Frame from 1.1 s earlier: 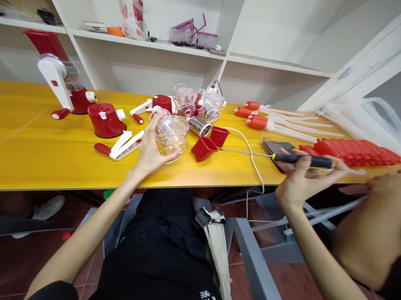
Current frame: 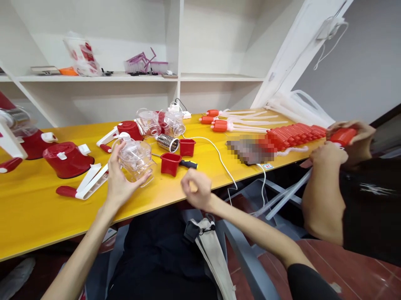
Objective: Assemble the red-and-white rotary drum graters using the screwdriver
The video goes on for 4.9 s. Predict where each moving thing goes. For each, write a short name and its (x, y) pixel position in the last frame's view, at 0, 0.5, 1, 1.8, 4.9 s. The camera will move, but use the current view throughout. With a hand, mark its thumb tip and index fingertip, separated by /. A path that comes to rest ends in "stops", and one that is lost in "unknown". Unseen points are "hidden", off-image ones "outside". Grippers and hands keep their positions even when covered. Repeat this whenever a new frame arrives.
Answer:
clear plastic grater housing: (135, 159) (140, 160) (141, 161) (143, 162) (150, 161)
left hand: (152, 175)/(124, 143) (153, 177)/(127, 143) (154, 176)/(128, 144) (156, 179)/(128, 146) (157, 187)/(133, 148)
right hand: (178, 183)/(178, 190) (151, 261)/(160, 255) (149, 292)/(159, 285) outside unknown

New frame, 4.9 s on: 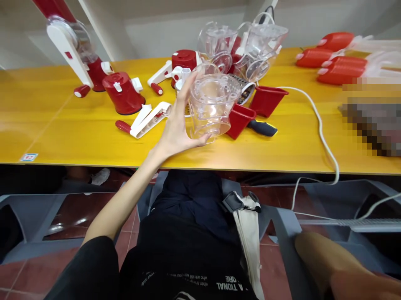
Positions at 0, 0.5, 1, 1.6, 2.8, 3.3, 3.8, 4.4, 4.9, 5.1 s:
clear plastic grater housing: (211, 103) (211, 104) (209, 105) (204, 108) stops
left hand: (216, 142)/(198, 70) (215, 140)/(201, 73) (216, 140)/(201, 72) (210, 137)/(194, 71) (186, 133)/(180, 139) (185, 133)/(178, 140) (184, 133)/(180, 137) (156, 107)/(155, 112) (164, 106)/(162, 112) (169, 108)/(166, 108)

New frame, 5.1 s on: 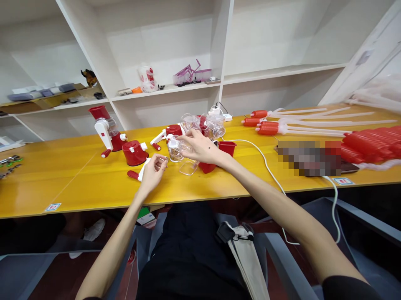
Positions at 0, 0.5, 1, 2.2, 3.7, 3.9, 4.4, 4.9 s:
clear plastic grater housing: (187, 157) (178, 148) (174, 152) (195, 149) (174, 149) stops
red grater base with white knob: (135, 152) (135, 152) (135, 152) (126, 143) (181, 181) stops
left hand: (168, 161)/(166, 161) (175, 164)/(161, 146) (177, 151)/(173, 126) (132, 138)/(110, 131) (186, 179)/(179, 159) stops
right hand: (180, 151)/(177, 139) (194, 132)/(192, 133) (177, 171)/(180, 134) (197, 160)/(206, 132) (178, 156)/(166, 139) (179, 156)/(165, 131) (181, 156)/(164, 134) (178, 157)/(167, 134)

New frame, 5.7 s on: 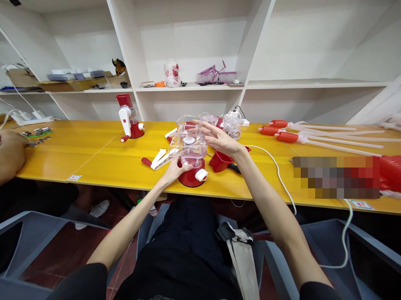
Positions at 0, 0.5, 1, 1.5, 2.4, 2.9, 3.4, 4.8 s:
left hand: (193, 163)/(191, 150) (198, 170)/(191, 151) (197, 169)/(190, 150) (197, 168)/(191, 151) (196, 166)/(190, 149) (195, 162)/(191, 152) (194, 162)/(192, 152) (199, 171)/(187, 146)
right hand: (201, 141)/(190, 123) (190, 147)/(192, 127) (188, 146)/(191, 127) (192, 145)/(192, 129) (186, 143)/(195, 130) (184, 143)/(197, 126) (184, 130)/(178, 117) (182, 132)/(197, 122)

